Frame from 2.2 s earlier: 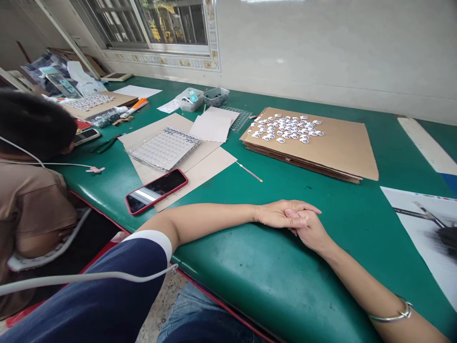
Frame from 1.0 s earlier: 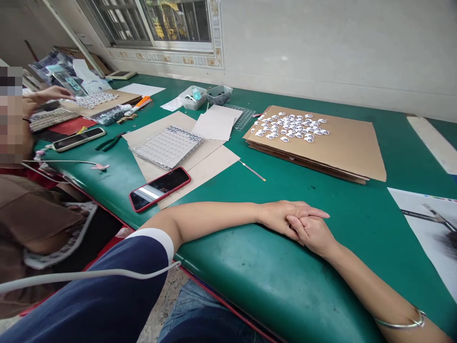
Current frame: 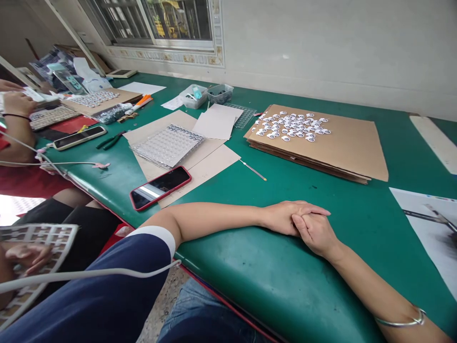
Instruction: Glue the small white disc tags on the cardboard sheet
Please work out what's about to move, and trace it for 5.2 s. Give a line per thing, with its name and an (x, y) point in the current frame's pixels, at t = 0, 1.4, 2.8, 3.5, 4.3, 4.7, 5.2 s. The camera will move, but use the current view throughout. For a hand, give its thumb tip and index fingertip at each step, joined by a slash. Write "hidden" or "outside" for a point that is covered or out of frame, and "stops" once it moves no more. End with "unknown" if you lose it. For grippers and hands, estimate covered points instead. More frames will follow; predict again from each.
left hand: (309, 234)/(329, 215) (304, 230)/(323, 212) (305, 230)/(323, 204) (306, 226)/(323, 203) (274, 131)/(273, 129) (274, 134)/(271, 130) (304, 194)/(295, 191)
right hand: (294, 218)/(296, 225) (296, 214)/(301, 228) (297, 209)/(294, 221) (296, 210)/(294, 221) (310, 193)/(301, 201) (311, 193)/(301, 202) (324, 190)/(307, 189)

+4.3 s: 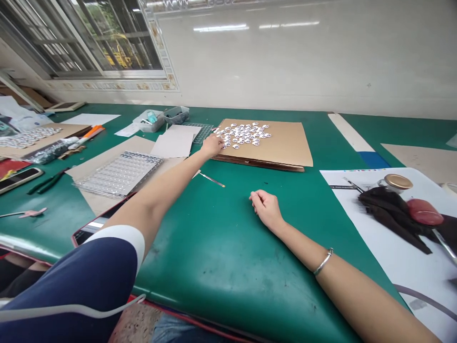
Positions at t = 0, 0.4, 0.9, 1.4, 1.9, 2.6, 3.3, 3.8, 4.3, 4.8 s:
left hand: (224, 145)/(223, 144) (224, 148)/(223, 144) (247, 195)/(245, 194) (241, 199)/(242, 198) (244, 210)/(246, 203) (244, 206)/(245, 199) (244, 203)/(244, 196) (244, 202)/(244, 196) (244, 205)/(245, 198) (244, 207)/(245, 201)
right hand: (252, 193)/(250, 202) (252, 193)/(251, 202) (259, 188)/(254, 189) (239, 201)/(244, 206) (243, 205)/(251, 211) (248, 197)/(249, 205) (247, 199)/(251, 203) (246, 203)/(251, 207) (243, 203)/(248, 206) (241, 204)/(250, 209)

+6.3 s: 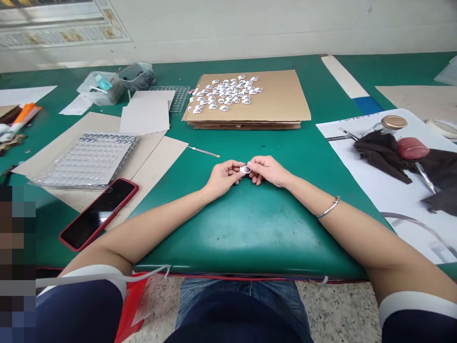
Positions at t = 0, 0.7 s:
small white disc tag: (245, 170) (217, 126)
left hand: (248, 175)/(246, 166) (217, 131)/(216, 125)

